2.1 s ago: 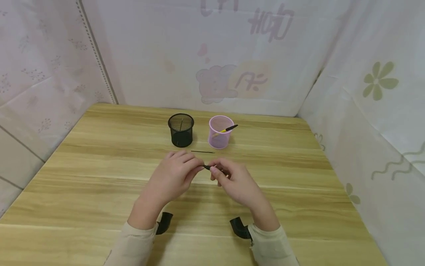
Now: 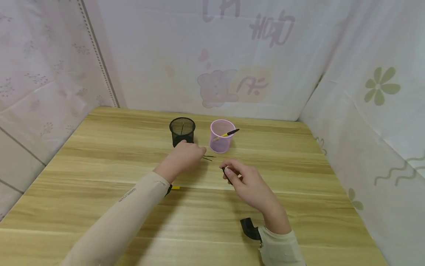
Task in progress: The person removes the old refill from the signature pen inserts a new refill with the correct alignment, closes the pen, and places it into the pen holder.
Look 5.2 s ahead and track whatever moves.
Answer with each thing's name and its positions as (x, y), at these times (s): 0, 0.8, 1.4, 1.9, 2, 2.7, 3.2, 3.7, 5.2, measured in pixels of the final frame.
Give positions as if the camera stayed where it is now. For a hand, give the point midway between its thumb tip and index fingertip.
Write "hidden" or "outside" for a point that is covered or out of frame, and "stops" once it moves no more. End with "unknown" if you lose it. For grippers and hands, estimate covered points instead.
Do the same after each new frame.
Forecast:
left hand: (206, 158) (209, 159) (210, 157) (210, 157) (210, 157) (210, 155) (210, 155) (210, 138) (201, 132)

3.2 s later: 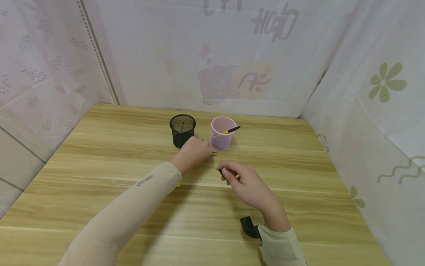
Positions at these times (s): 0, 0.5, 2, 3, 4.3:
thin black pen refill: (214, 155) (204, 156) stops
left hand: (211, 153) (211, 136) (201, 130) (193, 126) (195, 107)

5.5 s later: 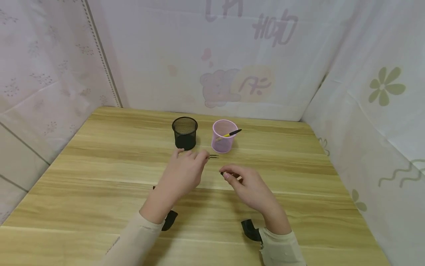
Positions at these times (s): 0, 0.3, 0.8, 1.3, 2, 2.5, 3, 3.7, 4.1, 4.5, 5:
yellow pen barrel: (155, 188) (155, 188) (155, 188) (155, 188) (155, 188) (155, 188) (155, 188) (172, 187) (174, 188) (184, 176) (188, 175)
thin black pen refill: (206, 160) (212, 170) (217, 174) (216, 176) (214, 178) (214, 179) (215, 176) (219, 172) (215, 171) (213, 175) (211, 178)
left hand: (213, 160) (216, 168) (223, 174) (222, 175) (220, 176) (222, 180) (215, 174) (180, 189) (176, 191) (187, 179) (192, 178)
right hand: (228, 173) (229, 174) (228, 176) (225, 178) (223, 181) (225, 182) (229, 180) (231, 178) (235, 179) (235, 181) (233, 183)

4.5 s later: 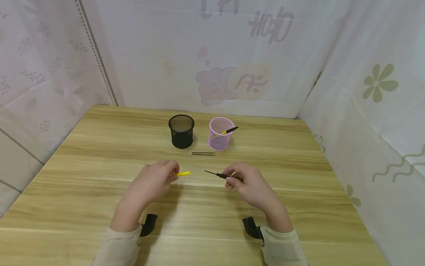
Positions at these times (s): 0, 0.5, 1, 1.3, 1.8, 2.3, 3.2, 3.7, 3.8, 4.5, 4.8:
yellow pen barrel: (181, 174) (184, 173) (193, 176) (191, 172) (192, 170) (191, 165) stops
black pen grip section: (226, 177) (224, 178) (216, 177) (213, 173) (213, 171) stops
left hand: (184, 177) (189, 176) (198, 177) (196, 174) (197, 171) (197, 167) stops
right hand: (232, 178) (230, 180) (223, 178) (223, 174) (225, 171) (227, 165) (227, 169) stops

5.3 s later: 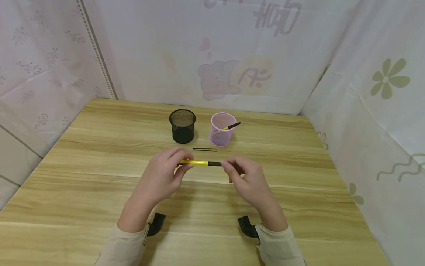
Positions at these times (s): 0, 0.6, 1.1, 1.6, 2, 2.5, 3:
yellow pen barrel: (194, 163) (195, 164) (198, 167) (200, 166) (203, 160) (224, 111) (226, 114)
black pen grip section: (216, 164) (215, 164) (217, 167) (218, 167) (227, 158) (245, 108) (238, 110)
left hand: (201, 163) (199, 166) (201, 167) (201, 164) (197, 163) (192, 165) (192, 167)
right hand: (229, 167) (226, 168) (230, 170) (231, 169) (240, 158) (260, 109) (249, 109)

